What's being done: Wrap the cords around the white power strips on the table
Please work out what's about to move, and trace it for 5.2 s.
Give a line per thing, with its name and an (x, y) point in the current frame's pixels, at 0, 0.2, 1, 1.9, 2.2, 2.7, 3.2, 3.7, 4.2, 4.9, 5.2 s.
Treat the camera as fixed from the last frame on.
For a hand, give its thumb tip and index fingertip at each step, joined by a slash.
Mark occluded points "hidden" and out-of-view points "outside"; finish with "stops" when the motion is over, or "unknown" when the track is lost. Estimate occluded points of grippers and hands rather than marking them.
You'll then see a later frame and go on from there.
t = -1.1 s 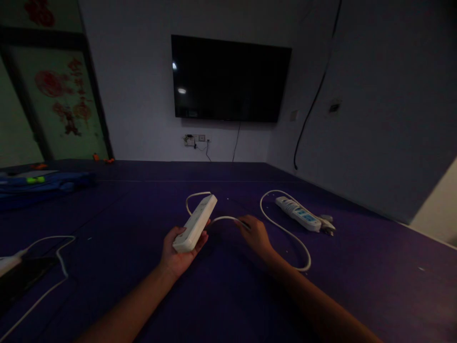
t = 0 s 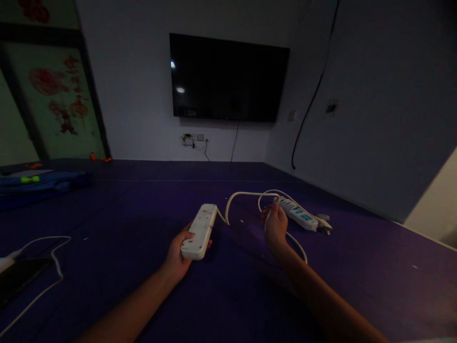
white power strip with cord: (200, 232) (183, 224) (185, 230) (182, 224) (182, 223) (179, 221) (180, 222) (187, 228) (198, 223) (189, 229) (189, 228)
left hand: (195, 236)/(197, 219) (182, 228)/(180, 213) (186, 230)/(182, 219) (183, 232)/(176, 219) (181, 232)/(178, 219) (178, 232)/(177, 220) (183, 236)/(173, 220) (187, 236)/(179, 222) (242, 175)/(229, 139) (137, 144)/(151, 151) (139, 154)/(150, 159)
right hand: (276, 203)/(268, 208) (269, 202)/(264, 210) (261, 204)/(258, 210) (255, 205)/(254, 211) (244, 190)/(243, 194) (230, 166)/(229, 169) (253, 154)/(252, 158) (264, 150)/(262, 153) (241, 150)/(227, 150) (240, 206)/(235, 202) (261, 173)/(258, 185)

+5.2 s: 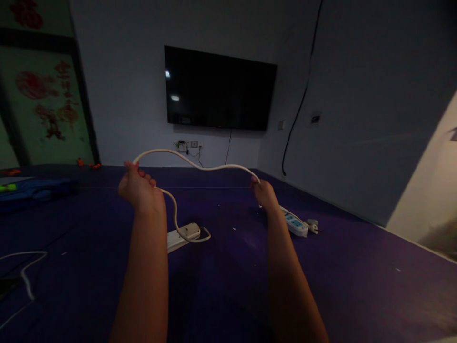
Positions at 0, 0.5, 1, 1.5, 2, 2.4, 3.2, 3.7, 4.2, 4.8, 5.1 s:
white power strip with cord: (178, 238) (180, 238) (165, 244) (161, 246) (186, 233) (187, 233) (186, 235) (186, 235) (181, 237) (177, 247) (180, 248)
left hand: (126, 162)/(138, 166) (172, 149)/(171, 160) (249, 199)/(233, 180) (209, 168)/(203, 174) (190, 157)/(179, 160) (191, 157)/(178, 156) (189, 165)/(173, 156) (190, 169)/(176, 157) (183, 164)/(165, 158) (158, 155)/(131, 143) (133, 163)/(134, 161)
right hand: (251, 180)/(249, 192) (305, 148)/(292, 134) (286, 147)/(292, 131) (226, 174)/(223, 167) (199, 216)/(188, 214) (193, 211)/(188, 213) (190, 212)/(191, 215) (193, 218)/(187, 218) (181, 251)/(176, 235) (195, 215)/(184, 212) (203, 195)/(199, 193)

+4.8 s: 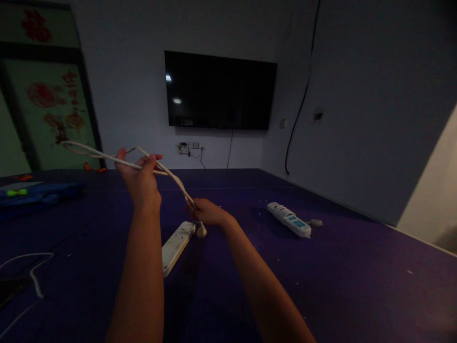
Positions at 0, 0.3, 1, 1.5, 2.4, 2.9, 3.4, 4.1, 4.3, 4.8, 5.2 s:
white power strip with cord: (176, 248) (179, 249) (188, 256) (199, 267) (200, 268) (202, 267) (202, 266) (214, 269) (216, 270) stops
left hand: (155, 158)/(129, 148) (132, 166)/(132, 164) (152, 163)/(150, 162) (147, 159)/(144, 155) (142, 152)/(132, 143) (141, 153)/(130, 147) (145, 150)/(144, 147) (135, 161)/(144, 157) (132, 162)/(141, 159) (112, 149)/(133, 148) (98, 143)/(120, 142)
right hand: (194, 216)/(183, 213) (202, 196)/(198, 194) (218, 193)/(218, 197) (211, 196)/(211, 203) (205, 203)/(201, 201) (194, 203)/(193, 203) (193, 196)/(201, 205) (250, 173)/(247, 190) (268, 175)/(260, 190) (270, 181)/(260, 192) (254, 181)/(252, 193)

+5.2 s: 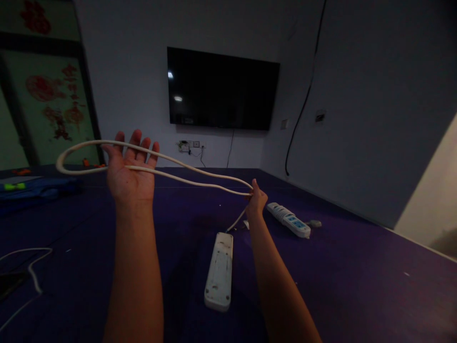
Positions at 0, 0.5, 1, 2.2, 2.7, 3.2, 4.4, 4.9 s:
white power strip with cord: (221, 270) (226, 270) (227, 270) (224, 264) (229, 263) (231, 263) stops
left hand: (102, 138)/(123, 138) (85, 153)/(105, 146) (60, 166)/(81, 167) (135, 176)/(142, 177) (165, 190)/(188, 172) (146, 156)/(157, 163) (206, 196)/(197, 196) (206, 205)/(208, 206)
right hand: (255, 180)/(253, 193) (245, 184)/(247, 195) (239, 184)/(238, 197) (281, 173)/(272, 182) (287, 177)/(275, 187) (259, 163)/(256, 180) (235, 163)/(241, 156) (232, 163)/(232, 162)

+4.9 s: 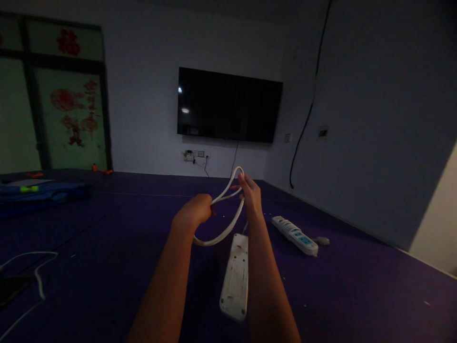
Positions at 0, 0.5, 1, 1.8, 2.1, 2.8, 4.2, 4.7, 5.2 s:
white power strip with cord: (237, 274) (236, 283) (235, 278) (235, 273) (233, 269) (232, 269) (220, 297) (207, 264) (204, 261)
left hand: (212, 216)/(214, 216) (218, 213)/(220, 216) (216, 200)/(208, 191) (211, 197)/(202, 183) (227, 191)/(226, 186) (227, 189)/(217, 207) (242, 201)/(226, 210) (217, 177)/(211, 193) (187, 167)/(205, 185)

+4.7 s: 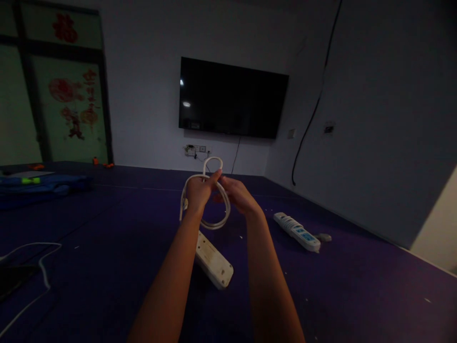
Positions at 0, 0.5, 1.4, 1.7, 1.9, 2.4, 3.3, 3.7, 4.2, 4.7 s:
white power strip with cord: (211, 259) (207, 256) (197, 241) (181, 226) (178, 221) (177, 225) (167, 221) (182, 227) (165, 221) (164, 222)
left hand: (221, 172)/(214, 188) (190, 161)/(209, 179) (211, 165)/(217, 174) (218, 170)/(219, 182) (230, 174)/(221, 192) (226, 171)/(225, 187) (204, 160)/(212, 163) (220, 180)/(214, 168) (214, 182)/(210, 172) (211, 178)/(203, 168)
right hand: (221, 177)/(213, 180) (214, 174)/(214, 184) (232, 180)/(225, 179) (229, 172)/(223, 171) (229, 168)/(227, 167) (248, 161)/(241, 166) (225, 185)/(224, 170) (218, 196)/(218, 172) (211, 191)/(214, 180) (226, 184)/(217, 179)

